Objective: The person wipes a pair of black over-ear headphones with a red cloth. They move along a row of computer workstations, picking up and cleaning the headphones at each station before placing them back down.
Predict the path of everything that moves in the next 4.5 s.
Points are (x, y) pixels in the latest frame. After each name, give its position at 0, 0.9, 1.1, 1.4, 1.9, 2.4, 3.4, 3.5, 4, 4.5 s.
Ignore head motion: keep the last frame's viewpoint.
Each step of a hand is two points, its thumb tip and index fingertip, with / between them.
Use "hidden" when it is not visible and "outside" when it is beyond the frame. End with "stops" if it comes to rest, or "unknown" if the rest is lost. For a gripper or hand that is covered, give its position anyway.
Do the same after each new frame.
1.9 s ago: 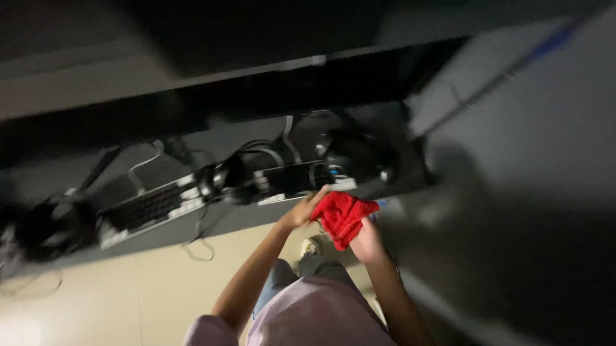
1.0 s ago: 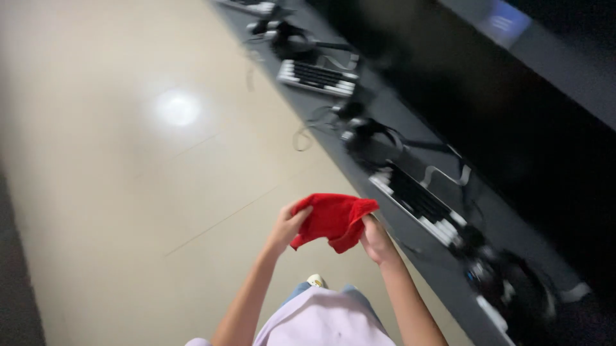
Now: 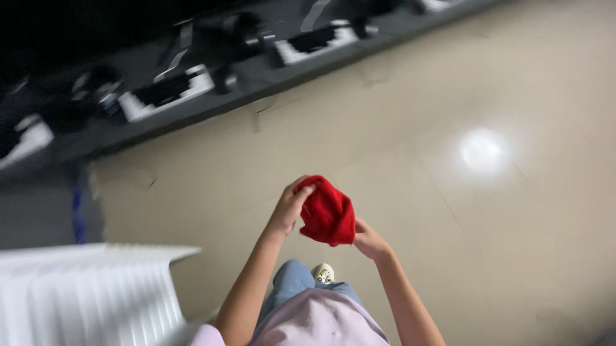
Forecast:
red cloth: (327, 211) (172, 133) (169, 119) (143, 100) (98, 77) (42, 82) (111, 82) (113, 90) (109, 98) (124, 80)
black over-ear headphones: (96, 91) (96, 91) (96, 91) (95, 82) (73, 78) (32, 86) (43, 106) (38, 103) (58, 70) (7, 51)
left hand: (312, 186)/(320, 183) (133, 128)/(139, 121) (129, 109)/(129, 105) (121, 96)/(107, 83) (101, 101)/(92, 101) (51, 100)/(63, 92) (54, 129)/(63, 104) (45, 126)/(55, 102) (24, 96)/(31, 80) (55, 71)/(43, 55)
right hand: (341, 233)/(333, 220) (191, 121)/(184, 121) (176, 107)/(169, 109) (146, 86)/(142, 91) (97, 71)/(98, 64) (39, 69)/(29, 55) (116, 70)/(114, 80) (117, 70)/(106, 83) (115, 68)/(99, 76) (114, 77)/(115, 81)

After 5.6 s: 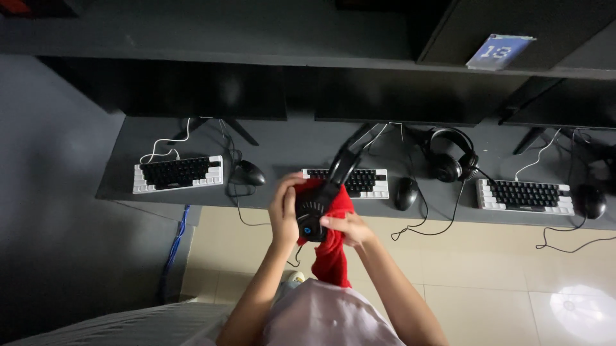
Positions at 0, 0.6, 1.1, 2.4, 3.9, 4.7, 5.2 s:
red cloth: (332, 240) (335, 232) (344, 239) (308, 212) (323, 189) (326, 196) (322, 196)
black over-ear headphones: (325, 195) (321, 192) (316, 190) (291, 170) (312, 190) (315, 208) (307, 214)
left hand: (292, 189)/(300, 185) (301, 190)/(306, 185) (288, 190)/(311, 193) (263, 194)/(274, 185) (310, 197)/(303, 182) (319, 219)/(312, 200) (313, 225)/(307, 204)
right hand: (325, 220)/(315, 203) (328, 209)/(318, 194) (343, 181)/(334, 188) (287, 245)/(289, 230) (319, 205)/(315, 180) (328, 191)/(331, 196) (321, 200)/(320, 201)

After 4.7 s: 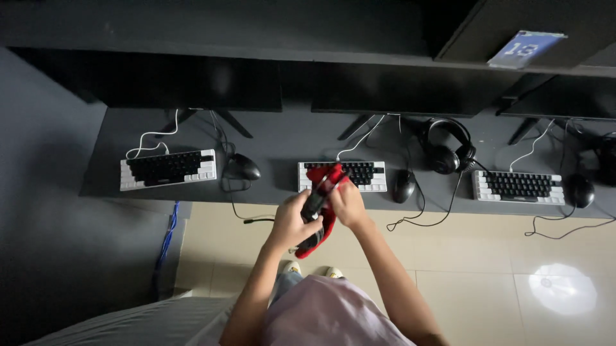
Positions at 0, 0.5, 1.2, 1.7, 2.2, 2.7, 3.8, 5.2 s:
red cloth: (326, 192) (323, 192) (288, 208) (303, 203) (314, 208) (305, 218) (415, 230) (546, 210)
black over-ear headphones: (318, 207) (310, 212) (296, 180) (274, 205) (284, 210) (274, 166) (287, 163) (287, 163)
black over-ear headphones: (448, 146) (448, 146) (448, 146) (448, 146) (448, 146) (448, 146) (448, 146) (435, 150)
left hand: (322, 217)/(314, 198) (315, 223)/(309, 202) (267, 183)/(303, 181) (301, 210)/(295, 194) (282, 206)/(276, 208) (292, 178)/(280, 159) (408, 218)/(409, 204) (460, 168)/(443, 157)
right hand: (329, 188)/(331, 192) (322, 196)/(320, 197) (290, 223)/(287, 189) (314, 171)/(310, 169) (329, 191)/(314, 189) (327, 202)/(312, 198) (449, 227)/(428, 213) (555, 212)/(545, 200)

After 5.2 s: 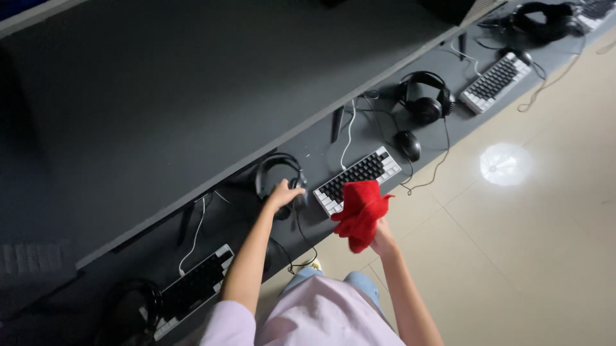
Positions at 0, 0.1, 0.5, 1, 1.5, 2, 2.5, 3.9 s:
red cloth: (361, 213) (353, 213) (328, 227) (386, 252) (392, 248) (409, 302) (333, 330) (315, 345)
black over-ear headphones: (279, 183) (287, 184) (302, 188) (356, 248) (395, 284) (351, 276) (280, 310) (328, 317)
left hand: (303, 190)/(289, 184) (303, 195)/(295, 193) (309, 215)/(311, 202) (367, 249)/(365, 238) (408, 316)/(398, 295) (326, 328)/(310, 299) outside/(305, 325) outside
right hand: (364, 215)/(358, 200) (351, 218)/(346, 199) (326, 248)/(320, 229) (379, 230)/(364, 210) (374, 222)/(359, 227) (361, 307)/(386, 298) (327, 339)/(321, 315) (304, 331)/(287, 308)

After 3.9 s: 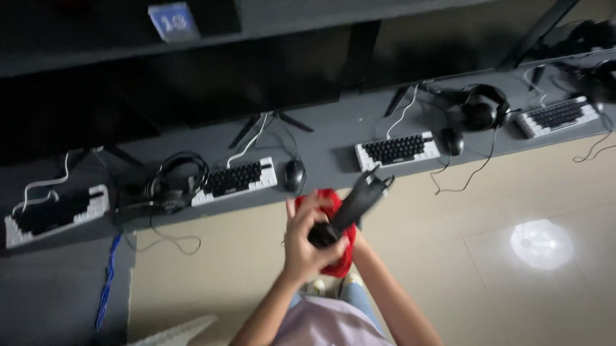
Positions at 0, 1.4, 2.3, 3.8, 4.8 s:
red cloth: (329, 231) (357, 206) (311, 243) (350, 204) (315, 202)
black over-ear headphones: (348, 210) (291, 177) (329, 203) (310, 197) (306, 210)
left hand: (345, 239)/(326, 226) (264, 187)/(278, 181) (300, 205)/(290, 190) (311, 211)/(299, 201) (312, 224)/(302, 207)
right hand: (325, 214)/(317, 197) (390, 206)/(379, 189) (314, 205)/(305, 198) (361, 194)/(346, 185) (311, 224)/(311, 220)

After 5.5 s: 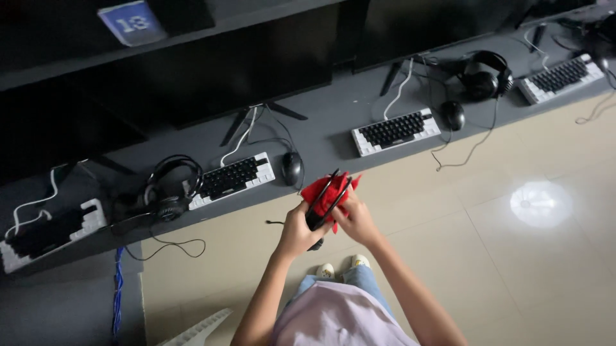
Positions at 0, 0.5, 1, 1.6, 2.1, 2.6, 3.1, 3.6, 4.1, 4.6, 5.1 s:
red cloth: (327, 195) (349, 199) (369, 191) (394, 187) (427, 168) (507, 148) (565, 128) (575, 107) (579, 93) outside outside
black over-ear headphones: (323, 208) (338, 195) (353, 188) (341, 149) (344, 136) (339, 133) stops
black over-ear headphones: (484, 77) (484, 77) (484, 77) (484, 77) (484, 77) (484, 77) (484, 77) (467, 83) (530, 65) (593, 56) outside
left hand: (332, 221)/(323, 202) (350, 220)/(344, 201) (357, 199)/(347, 187) (362, 162)/(355, 146) (369, 140)/(359, 125) (506, 128)/(506, 126) (598, 90)/(595, 91) (492, 90)/(475, 79) (541, 75)/(525, 76) (604, 58)/(589, 62) outside
right hand: (333, 208)/(328, 200) (350, 189)/(346, 191) (381, 188)/(381, 182) (418, 172)/(408, 167) (464, 161)/(440, 153) (513, 156)/(508, 142) (565, 137)/(546, 129) (595, 103)/(566, 99) (572, 95)/(565, 89) (607, 111)/(605, 91) outside

